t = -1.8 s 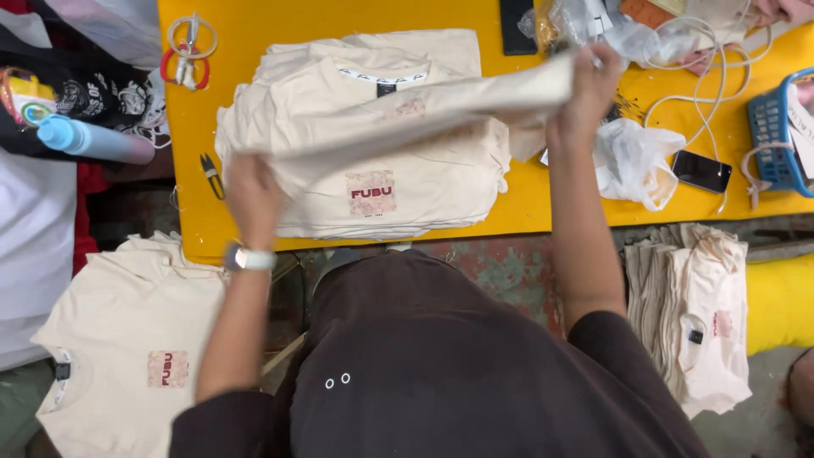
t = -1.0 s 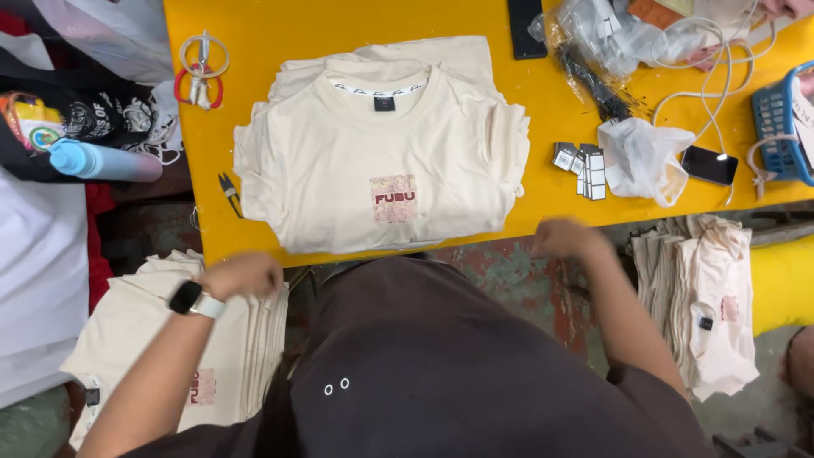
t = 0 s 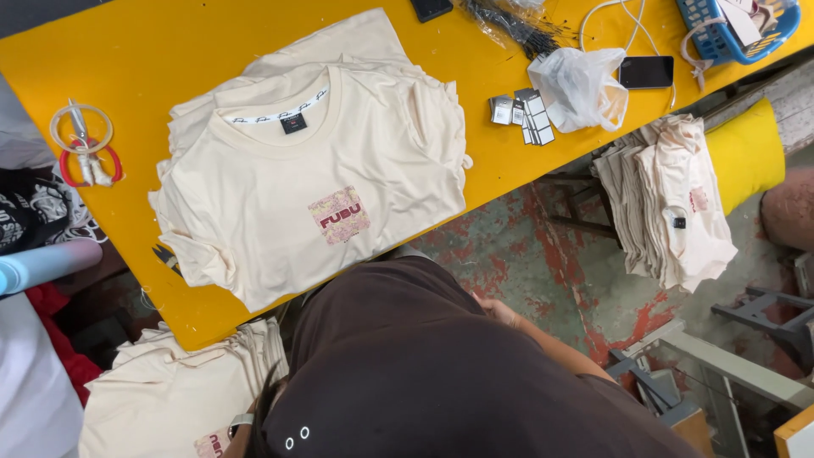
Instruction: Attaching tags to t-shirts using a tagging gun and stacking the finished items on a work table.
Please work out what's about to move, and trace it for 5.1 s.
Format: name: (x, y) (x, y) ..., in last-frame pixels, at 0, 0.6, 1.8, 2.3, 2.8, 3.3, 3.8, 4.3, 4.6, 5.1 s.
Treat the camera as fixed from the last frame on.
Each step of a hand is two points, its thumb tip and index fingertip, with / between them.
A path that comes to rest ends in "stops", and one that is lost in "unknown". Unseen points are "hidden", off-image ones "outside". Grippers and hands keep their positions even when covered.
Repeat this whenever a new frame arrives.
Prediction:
small barcode tag: hidden hidden hidden hidden (512, 124) (446, 170) (460, 152) (398, 100) (339, 133) (338, 130)
long black-and-white hang tag: hidden hidden hidden hidden hidden (535, 120) (549, 122) (402, 126) (338, 148) (338, 144)
left hand: (292, 379)/(308, 364) (267, 363)/(283, 346) (292, 341)/(275, 327) (347, 241)/(349, 235) (464, 171)/(458, 169) (444, 171)/(438, 169) (454, 150)/(453, 148) (393, 108)/(382, 88) (335, 133)/(330, 122) (335, 130)/(327, 119)
right hand: (475, 296)/(464, 298) (492, 276)/(478, 280) (462, 265)/(460, 260) (478, 161)/(477, 142) (507, 140)/(511, 118) (532, 128)/(546, 126) (555, 128)/(559, 127) outside outside outside

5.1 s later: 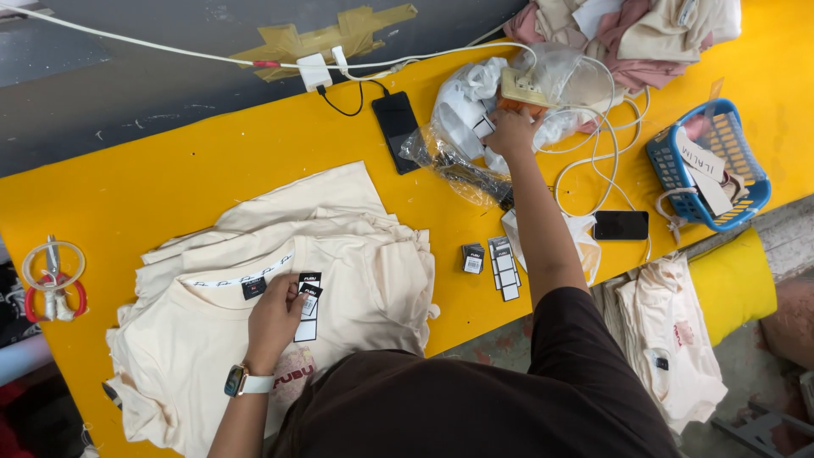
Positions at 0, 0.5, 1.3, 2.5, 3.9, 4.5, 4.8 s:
thick bundle of long hang tags: hidden hidden hidden hidden (451, 217) (387, 315) (408, 319)
long black-and-white hang tag: hidden hidden hidden hidden hidden (414, 321) (459, 315)
white paper band: hidden hidden hidden hidden (430, 206) (374, 290) (393, 301)
translucent plastic bag of tags: (473, 108) (471, 107) (472, 104) (474, 106) (489, 146) stops
left hand: (305, 296)/(299, 283) (305, 296)/(298, 280) (306, 293)/(299, 278) (307, 291)/(301, 276) (423, 270)/(401, 221) (407, 310)/(401, 280) (426, 316)/(412, 291)
right hand: (484, 137)/(489, 121) (485, 131)/(483, 123) (480, 136)/(490, 111) (479, 134)/(496, 117) (460, 251)/(461, 206) (413, 339)/(425, 312) (474, 330)/(478, 319)

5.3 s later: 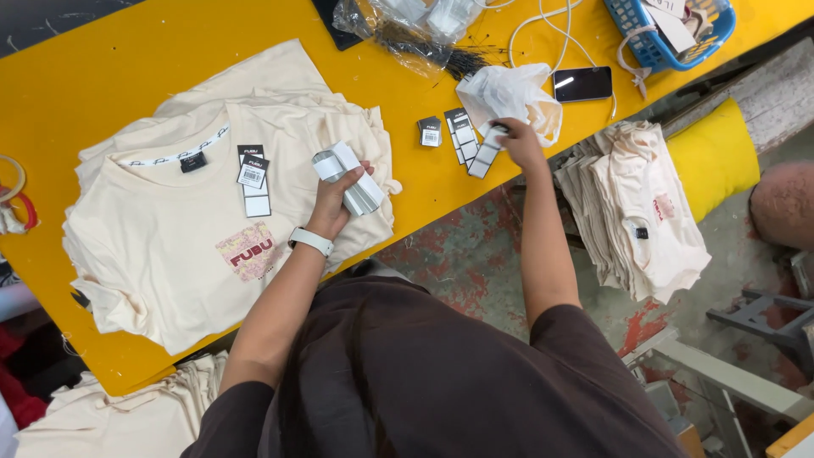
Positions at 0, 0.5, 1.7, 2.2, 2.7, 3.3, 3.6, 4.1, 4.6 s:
thick bundle of long hang tags: (348, 179) (352, 181) (350, 183) (349, 175) (348, 172) (334, 206) (324, 251) (290, 313) (281, 347)
long black-and-white hang tag: (487, 151) (469, 142) hidden hidden hidden hidden hidden hidden hidden
thin stack of long hang tags: (462, 136) (465, 138) (508, 135) (468, 127) stops
white paper band: (336, 163) (340, 163) (339, 164) (337, 152) (344, 162) (331, 197) (327, 242) (324, 292) (315, 396)
left hand: (367, 169)/(353, 158) (369, 174)/(359, 161) (366, 175)/(361, 163) (356, 163)/(363, 155) (377, 185)/(336, 150) (342, 233)/(313, 176) (331, 280)/(304, 218) (304, 358)/(241, 306) (278, 346)/(284, 316)
right hand: (495, 141)/(491, 121) (459, 148)/(481, 142) (495, 142)/(506, 126) (470, 144)/(479, 127) (342, 178)/(348, 161) (418, 76)/(427, 69) (332, 255)/(317, 238) (302, 262)/(307, 264) (367, 283)/(373, 293)

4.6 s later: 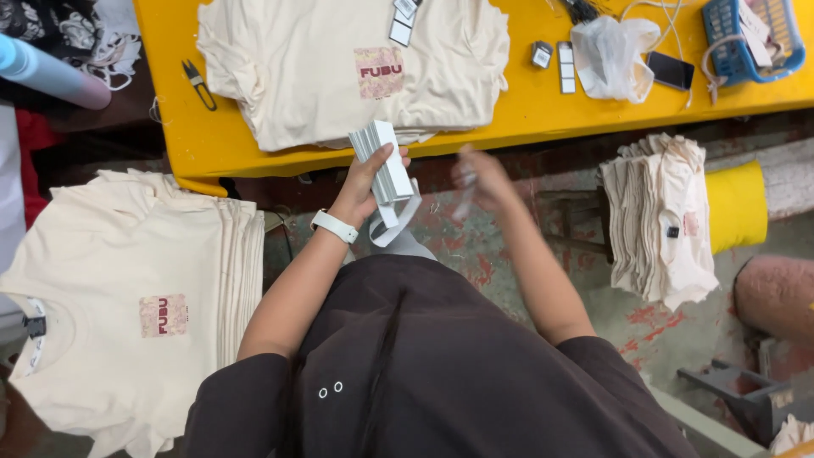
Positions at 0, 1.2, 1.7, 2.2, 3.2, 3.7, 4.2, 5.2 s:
thick bundle of long hang tags: (382, 162) (364, 138) (431, 150) (504, 161) (585, 62) (572, 56) (564, 61) (571, 65)
white paper band: (394, 221) (461, 211) (457, 191) hidden hidden hidden hidden hidden
left hand: (393, 145)/(387, 141) (370, 118)/(355, 111) (419, 123)/(442, 132) (515, 165)/(519, 153) (613, 68)/(583, 73) (592, 79)/(558, 79) (575, 89)/(546, 83) (386, 16)/(378, 4)
right hand: (463, 148)/(463, 161) (462, 205)/(486, 172) (440, 176)/(452, 143) (548, 149)/(528, 106) (572, 57)/(574, 42) (558, 50)/(561, 31) (552, 52)/(569, 24) (592, 11)/(590, 6)

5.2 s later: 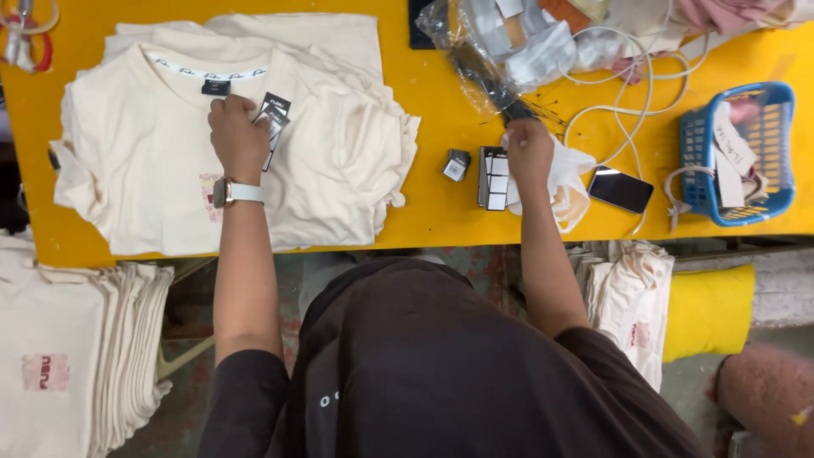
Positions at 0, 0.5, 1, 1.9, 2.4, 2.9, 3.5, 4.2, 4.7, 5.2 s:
small barcode tag: (271, 121) (261, 129) (337, 140) (67, 203) (56, 182) (135, 126) (131, 123) (131, 123) (146, 107) (156, 107)
long black-and-white hang tag: (270, 135) (262, 134) (336, 159) (92, 206) (47, 177) (154, 159) (155, 154) (155, 154) (175, 150) (173, 138)
thin black tag string: hidden (502, 106) (595, 55) (180, 175) (203, 158) (261, 101) (236, 94) (218, 106) (209, 96) (190, 88)
left hand: (264, 120)/(251, 111) (261, 125)/(256, 123) (346, 135)/(337, 130) (151, 185)/(163, 193) (148, 178)/(160, 177) (193, 130)/(186, 114) (210, 88)/(209, 89) (202, 136)/(212, 135) (229, 130)/(234, 126) (190, 93)/(198, 95)
right hand: (513, 131)/(511, 125) (493, 114)/(495, 112) (595, 48)/(587, 56) (167, 178)/(167, 184) (201, 166)/(187, 153) (257, 76)/(260, 73) (242, 94)/(230, 77) (213, 103)/(208, 70) (166, 69)/(164, 66) (165, 79)/(148, 72)

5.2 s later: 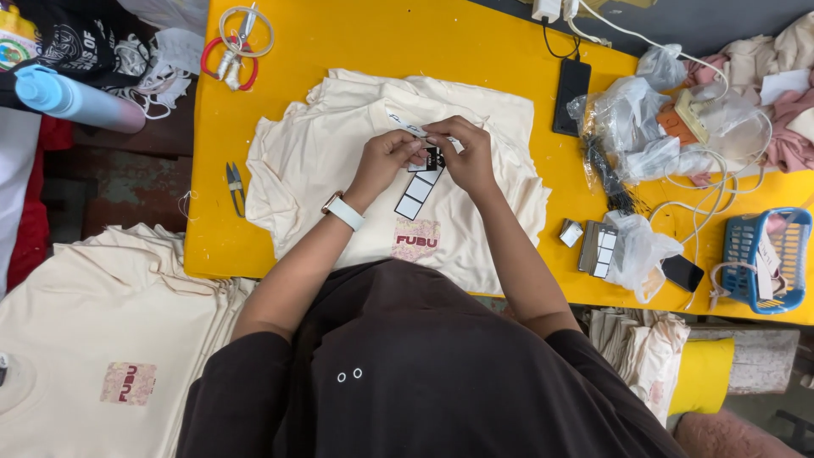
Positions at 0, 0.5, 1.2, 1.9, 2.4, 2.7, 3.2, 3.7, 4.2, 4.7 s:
cream FUBU t-shirt: (404, 201) (403, 201) (415, 214) (441, 276) (274, 432) (4, 451) (98, 340) stops
small barcode tag: (421, 159) (420, 160) (424, 173) (418, 266) hidden hidden hidden hidden hidden hidden
long black-and-white hang tag: (418, 186) (416, 186) (422, 196) (423, 270) outside outside hidden hidden hidden hidden
thin black tag string: (426, 141) (426, 141) (439, 159) hidden hidden hidden hidden hidden hidden hidden
left hand: (419, 144)/(423, 147) (420, 145)/(424, 151) (346, 156)/(341, 161) (216, 317)/(211, 321) outside outside outside (264, 295)/(269, 276) (229, 268)/(235, 264) (505, 276)/(506, 276)
right hand: (430, 136)/(424, 130) (427, 136)/(421, 130) (512, 157)/(517, 143) (654, 271)/(685, 264) (310, 278)/(306, 268) outside (253, 281)/(243, 262) (435, 298)/(436, 292) (512, 284)/(509, 284) (570, 240)/(574, 250)

